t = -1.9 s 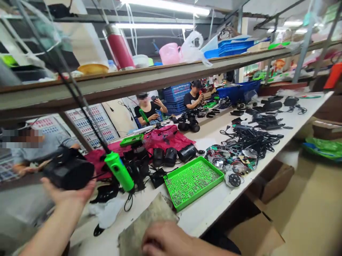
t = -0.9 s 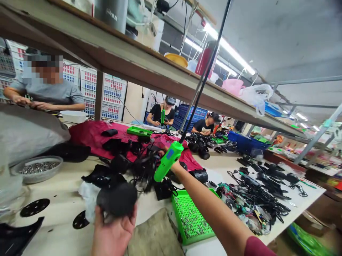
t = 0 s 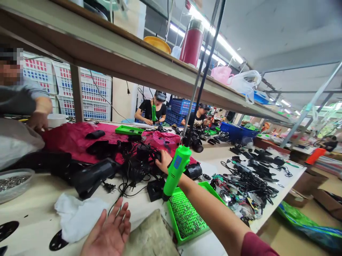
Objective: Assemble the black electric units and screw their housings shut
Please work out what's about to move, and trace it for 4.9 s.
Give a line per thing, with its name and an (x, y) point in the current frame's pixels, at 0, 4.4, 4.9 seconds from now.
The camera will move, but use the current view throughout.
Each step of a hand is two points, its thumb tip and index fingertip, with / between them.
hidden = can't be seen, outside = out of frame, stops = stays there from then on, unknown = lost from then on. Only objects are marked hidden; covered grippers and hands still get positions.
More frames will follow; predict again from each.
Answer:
black electric unit with power cord: (94, 178) hidden outside

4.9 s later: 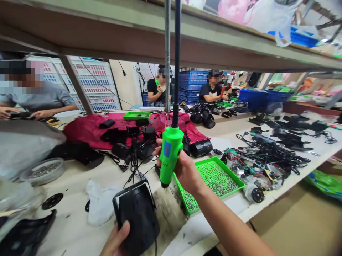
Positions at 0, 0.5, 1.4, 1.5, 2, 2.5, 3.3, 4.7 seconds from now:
green electric screwdriver: (170, 154) (176, 155) (176, 184) (176, 176) (188, 159) (142, 160) (180, 169) (149, 218)
right hand: (180, 148)/(159, 146) (174, 166)/(170, 149) (174, 205)/(153, 171) (179, 199)/(156, 170) (206, 175)/(167, 152) (149, 171)/(127, 165) (197, 190)/(164, 169) outside/(127, 210)

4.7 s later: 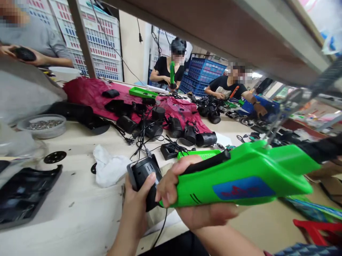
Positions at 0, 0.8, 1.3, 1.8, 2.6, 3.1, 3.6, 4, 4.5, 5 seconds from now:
black electric unit with power cord: (145, 181) (147, 180) (140, 185) (136, 183) (146, 181) (143, 171) (148, 182) (146, 184) (134, 187) (131, 188)
green electric screwdriver: (235, 178) (255, 159) (206, 130) (168, 122) stops
left hand: (152, 170)/(138, 166) (149, 169)/(139, 166) (141, 172)/(136, 168) (131, 176)/(132, 170) (123, 173)/(137, 168) unknown
right hand: (236, 210)/(177, 173) (279, 178)/(215, 150) (219, 127)/(193, 126) (167, 143)/(169, 143) (146, 199)/(157, 159) (139, 190)/(150, 159) (155, 182)/(156, 161) (143, 208)/(156, 162) (158, 178)/(165, 154) (162, 176)/(169, 152)

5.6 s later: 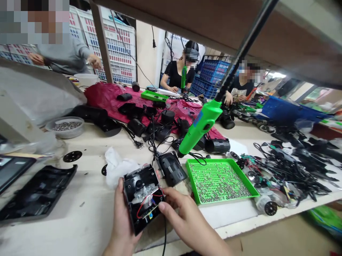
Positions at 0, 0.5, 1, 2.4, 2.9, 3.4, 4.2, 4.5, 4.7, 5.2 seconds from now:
black electric unit with power cord: (144, 198) (151, 196) (151, 195) (152, 184) (153, 177) (156, 192) stops
left hand: (125, 178)/(144, 169) (140, 189)/(135, 175) (155, 206)/(137, 176) unknown
right hand: (160, 204)/(153, 196) (165, 202)/(162, 197) (167, 201)/(162, 195) (163, 190)/(164, 187) (166, 189)/(164, 188) (170, 188)/(166, 186) (161, 190)/(166, 187) (163, 189)/(167, 192) (163, 188)/(167, 192) (163, 188)/(168, 189)

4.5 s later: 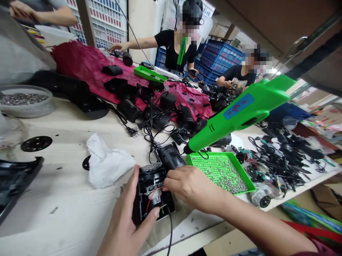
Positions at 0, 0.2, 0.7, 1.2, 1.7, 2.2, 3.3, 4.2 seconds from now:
right hand: (163, 188)/(168, 191) (164, 187)/(167, 191) (163, 187)/(169, 187) (167, 190)/(172, 193) (167, 188)/(172, 191) (167, 188)/(170, 190) (168, 189)/(171, 193) (181, 206)/(178, 201)

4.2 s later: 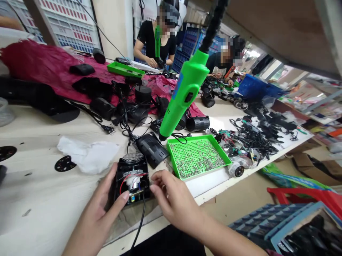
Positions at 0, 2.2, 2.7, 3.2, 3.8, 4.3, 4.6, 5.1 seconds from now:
black electric unit with power cord: (133, 181) (131, 177) (129, 181) (124, 184) (105, 194) (98, 198) (98, 198) (107, 194)
black housing cover with bracket: (152, 149) (152, 149) (152, 149) (152, 149) (151, 149) (153, 150) (153, 150) (148, 168)
right hand: (154, 187)/(152, 183) (146, 188)/(143, 176) (144, 189)/(142, 175) (149, 179)/(133, 172) (148, 161)/(151, 143) (151, 165)/(156, 140) (154, 165)/(157, 142) (144, 189)/(151, 158)

